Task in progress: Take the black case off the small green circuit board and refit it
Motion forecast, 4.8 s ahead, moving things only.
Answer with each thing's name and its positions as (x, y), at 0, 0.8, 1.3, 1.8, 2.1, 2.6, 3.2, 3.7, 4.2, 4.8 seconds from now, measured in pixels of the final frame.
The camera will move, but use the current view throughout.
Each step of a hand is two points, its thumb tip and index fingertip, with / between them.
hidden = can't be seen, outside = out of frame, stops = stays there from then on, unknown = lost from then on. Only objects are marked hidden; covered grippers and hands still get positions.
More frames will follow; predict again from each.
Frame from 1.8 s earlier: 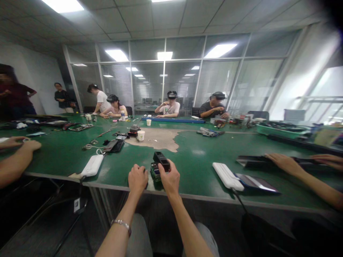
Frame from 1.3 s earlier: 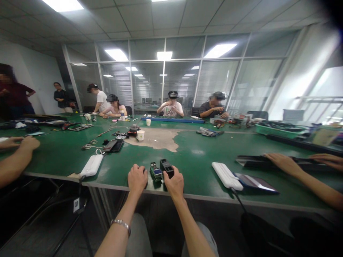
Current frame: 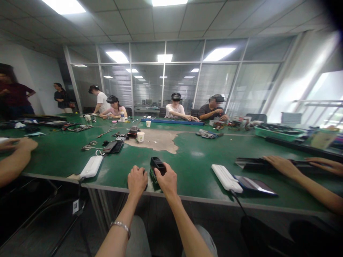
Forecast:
black plastic case: (158, 166) (155, 172) (156, 172) (167, 161) (168, 168) (167, 170) (168, 170) (168, 166) (158, 167) (156, 172)
right hand: (158, 169)/(162, 163) (154, 178)/(161, 168) (156, 177)/(161, 171) (167, 165)/(171, 160) (169, 170)/(173, 165) (167, 174)/(177, 166) (167, 174)/(176, 166) (170, 168)/(174, 164) (158, 171)/(163, 164) (154, 179)/(163, 167)

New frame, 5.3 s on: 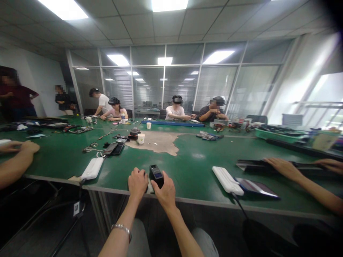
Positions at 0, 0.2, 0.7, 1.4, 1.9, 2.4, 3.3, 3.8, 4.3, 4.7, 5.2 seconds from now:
black plastic case: (156, 174) (156, 175) (159, 165) (167, 173) (167, 174) (163, 166) (156, 171) (157, 175) (158, 175) (158, 175) (158, 167)
right hand: (155, 181)/(163, 171) (156, 181)/(161, 173) (160, 171)/(165, 163) (169, 178)/(175, 169) (169, 179)/(175, 170) (165, 172)/(169, 165) (157, 174)/(162, 166) (154, 181)/(164, 170) (155, 181)/(163, 171) (157, 181)/(162, 173) (159, 173)/(163, 165)

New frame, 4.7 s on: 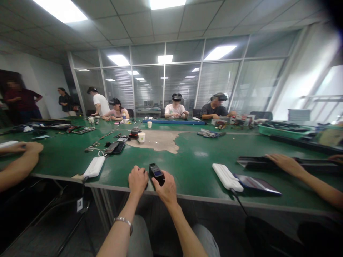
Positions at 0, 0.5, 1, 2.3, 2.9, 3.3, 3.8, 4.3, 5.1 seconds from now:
black plastic case: (157, 173) (156, 165) (166, 170) (167, 170) (156, 167) (155, 173) (156, 173) (156, 167) (167, 170)
right hand: (156, 178)/(161, 171) (157, 170)/(162, 163) (168, 173)/(172, 167) (169, 172)/(173, 166) (157, 169)/(161, 163) (156, 179)/(161, 169) (156, 179)/(162, 169) (158, 172)/(162, 164) (169, 173)/(173, 166)

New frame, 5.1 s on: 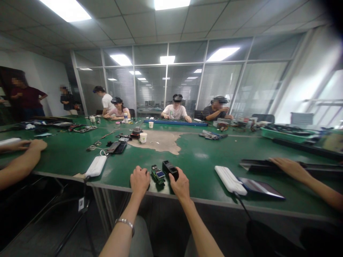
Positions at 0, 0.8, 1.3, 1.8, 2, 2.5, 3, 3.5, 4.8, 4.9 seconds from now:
black plastic case: (170, 171) (170, 171) (163, 166) (159, 168) (158, 169) (158, 173) (159, 174) (159, 174) (170, 171) (170, 170)
right hand: (172, 174)/(176, 167) (171, 175)/(176, 167) (166, 171)/(170, 163) (161, 174)/(164, 165) (160, 175)/(163, 166) (158, 179)/(162, 169) (158, 181)/(163, 169) (158, 180)/(164, 172) (171, 177)/(177, 168) (171, 177)/(176, 168)

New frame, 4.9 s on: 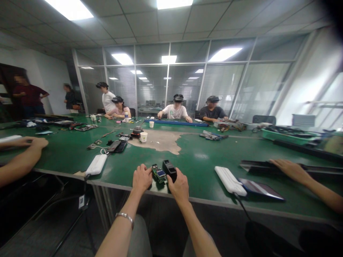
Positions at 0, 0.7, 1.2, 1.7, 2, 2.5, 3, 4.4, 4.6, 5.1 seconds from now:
black plastic case: (169, 170) (161, 165) (159, 169) (157, 171) (157, 171) (171, 164) (171, 171) (157, 168) (157, 170) (158, 171)
right hand: (170, 176)/(176, 168) (164, 170)/(168, 163) (161, 174)/(164, 167) (157, 177)/(161, 168) (156, 176)/(161, 168) (170, 168)/(176, 161) (170, 175)/(178, 167) (156, 171)/(162, 165) (156, 175)/(161, 167) (156, 175)/(165, 167)

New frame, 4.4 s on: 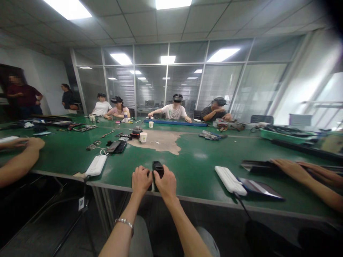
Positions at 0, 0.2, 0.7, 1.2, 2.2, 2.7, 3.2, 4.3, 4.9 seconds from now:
black plastic case: (158, 168) (158, 171) (159, 172) (158, 171) (171, 171) (172, 172) (172, 171) (167, 164) (158, 171)
right hand: (157, 171)/(163, 165) (157, 175)/(162, 168) (157, 176)/(165, 167) (157, 174)/(162, 168) (171, 174)/(177, 168) (170, 174)/(177, 168) (171, 174)/(176, 168) (168, 169)/(173, 162) (158, 176)/(162, 168)

